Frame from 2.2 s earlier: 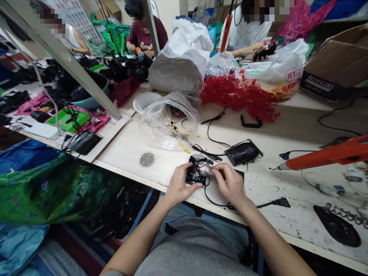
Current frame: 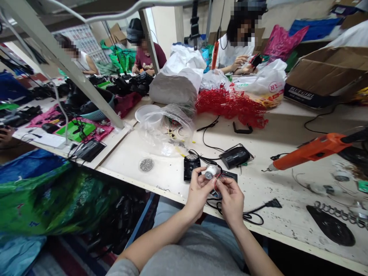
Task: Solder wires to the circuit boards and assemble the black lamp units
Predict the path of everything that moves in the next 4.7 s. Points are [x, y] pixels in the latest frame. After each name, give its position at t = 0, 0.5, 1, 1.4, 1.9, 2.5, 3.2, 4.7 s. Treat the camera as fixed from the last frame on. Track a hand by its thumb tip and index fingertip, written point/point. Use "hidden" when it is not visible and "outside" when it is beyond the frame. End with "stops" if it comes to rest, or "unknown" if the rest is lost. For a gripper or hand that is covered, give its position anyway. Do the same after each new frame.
small motor assembly with wired circuit board: [211, 172] [198, 168] [191, 173] [189, 170] [189, 170] [186, 173] [178, 170] [191, 179]
left hand: [219, 179]/[206, 170] [202, 172]/[195, 163] [193, 178]/[189, 168] [187, 175]/[185, 162] [148, 167]/[148, 165] [144, 163]/[145, 163] [163, 169]/[164, 176] [178, 175]/[177, 181]
right hand: [217, 179]/[218, 181] [209, 190]/[210, 195] [200, 177]/[203, 180] [192, 175]/[196, 182] [191, 173]/[195, 183] [189, 177]/[194, 189] [182, 171]/[186, 183] [196, 184]/[197, 195]

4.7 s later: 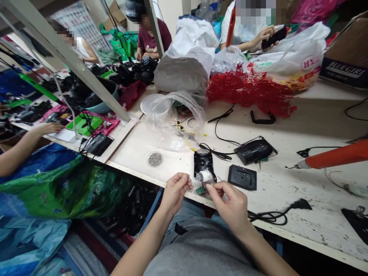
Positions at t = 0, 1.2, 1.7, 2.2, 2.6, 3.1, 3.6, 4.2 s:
small motor assembly with wired circuit board: [205, 177] [202, 176] [166, 161] [175, 163] [174, 169] [174, 172] [193, 178] [212, 194]
orange electric screwdriver: [339, 156] [339, 156] [339, 156] [339, 156] [339, 156] [339, 156] [339, 156] [339, 214]
left hand: [190, 173]/[188, 177] [198, 171]/[193, 175] [168, 162]/[161, 163] [174, 163]/[167, 163] [174, 168]/[170, 166] [177, 169]/[171, 168] [191, 171]/[186, 174] [210, 182]/[206, 182]

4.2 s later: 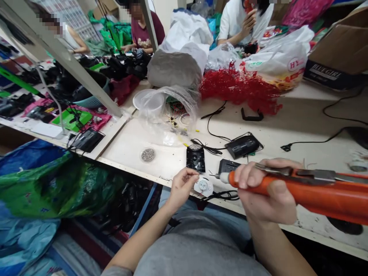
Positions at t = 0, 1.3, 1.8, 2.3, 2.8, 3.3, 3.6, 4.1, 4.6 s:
small motor assembly with wired circuit board: [203, 186] [202, 189] [203, 189] [205, 189] [199, 175] [205, 166] [204, 167] [208, 181] [213, 185]
orange electric screwdriver: [305, 193] [299, 194] [294, 194] [291, 194] [259, 161] [243, 162] [240, 162] [329, 190] [332, 191]
left hand: [201, 176]/[198, 176] [201, 174]/[196, 177] [200, 175]/[196, 177] [201, 176]/[201, 178] [193, 170]/[192, 161] [207, 173]/[198, 150] [218, 176]/[209, 155] [215, 188]/[211, 175] [218, 193]/[214, 180]
right hand: [268, 172]/[270, 165] [262, 187]/[261, 174] [264, 189]/[265, 174] [261, 188]/[261, 174] [225, 160]/[238, 152] [217, 162]/[223, 157] [214, 163]/[220, 157] [289, 170]/[282, 163] [264, 172]/[267, 166]

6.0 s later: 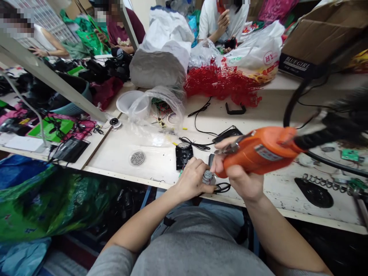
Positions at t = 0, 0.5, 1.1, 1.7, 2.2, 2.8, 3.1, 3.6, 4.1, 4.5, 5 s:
small motor assembly with wired circuit board: [208, 178] [209, 169] [209, 169] [207, 171] stops
orange electric screwdriver: [258, 153] [237, 138] [242, 137] [244, 139] [246, 139] [247, 138] [248, 138] [250, 139] [249, 139] [250, 139] [255, 140]
left hand: [213, 186]/[209, 173] [215, 177]/[209, 166] [213, 177]/[207, 166] [212, 178]/[207, 167] [211, 178]/[206, 167] [210, 177]/[206, 167] [210, 177]/[206, 166] [211, 177]/[206, 166] stops
right hand: [235, 168]/[219, 148] [268, 134]/[219, 131] [269, 135]/[224, 132] [273, 136]/[226, 133] [276, 137]/[227, 135] [279, 136]/[229, 135] [281, 135]/[229, 135] [287, 135]/[226, 132] [285, 134]/[227, 132] [287, 136]/[229, 133] [302, 134]/[233, 136]

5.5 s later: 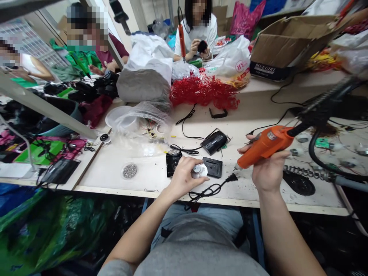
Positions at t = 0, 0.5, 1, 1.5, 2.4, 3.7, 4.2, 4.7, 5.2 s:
small motor assembly with wired circuit board: [199, 170] [206, 173] [204, 171] [199, 174] [199, 172] [192, 173] stops
orange electric screwdriver: [266, 146] [246, 133] stops
left hand: [207, 179]/[203, 162] [213, 183]/[209, 158] [203, 177]/[202, 166] [205, 182]/[200, 167] [204, 183]/[197, 161] [203, 177]/[197, 165] [203, 181]/[194, 163] [200, 184]/[194, 164] [197, 189]/[194, 161]
right hand: [291, 150]/[254, 139] [207, 174]/[212, 172] [207, 176]/[211, 174] [204, 173]/[202, 166] [204, 169]/[202, 164] [198, 173]/[198, 168] [198, 175]/[198, 168] [197, 179]/[201, 175] [197, 182]/[203, 177]

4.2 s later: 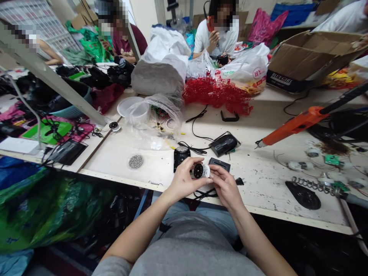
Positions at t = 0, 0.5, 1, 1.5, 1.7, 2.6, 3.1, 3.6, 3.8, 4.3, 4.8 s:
small motor assembly with wired circuit board: [200, 170] [201, 170] [201, 170] [203, 170] [205, 170] [220, 169] [221, 171] [221, 171] [221, 172] [220, 171] [203, 151]
orange electric screwdriver: [292, 126] [292, 126] [292, 126] [292, 126] [292, 126] [307, 133] [284, 129] [265, 134] [254, 131] [255, 130] [303, 142]
white plastic cover plate: [206, 171] [206, 173] [207, 175] [208, 174] [211, 175] [222, 173] hidden hidden hidden hidden [220, 170]
left hand: [211, 180]/[204, 161] [208, 182]/[203, 162] [206, 186]/[204, 160] [208, 184]/[205, 160] [211, 182]/[207, 159] [220, 175]/[222, 161] [221, 177]/[223, 164] [224, 179]/[225, 166] [224, 178]/[225, 168] [223, 178]/[225, 170] [211, 158]/[209, 146]
right hand: [208, 173]/[206, 167] [207, 177]/[209, 173] [206, 180]/[210, 176] [207, 180]/[211, 177] [233, 168]/[237, 167] [328, 158]/[277, 129] [322, 178]/[257, 140] [304, 172]/[243, 147] [292, 167]/[237, 147] [285, 163]/[237, 148] [355, 181]/[280, 146]

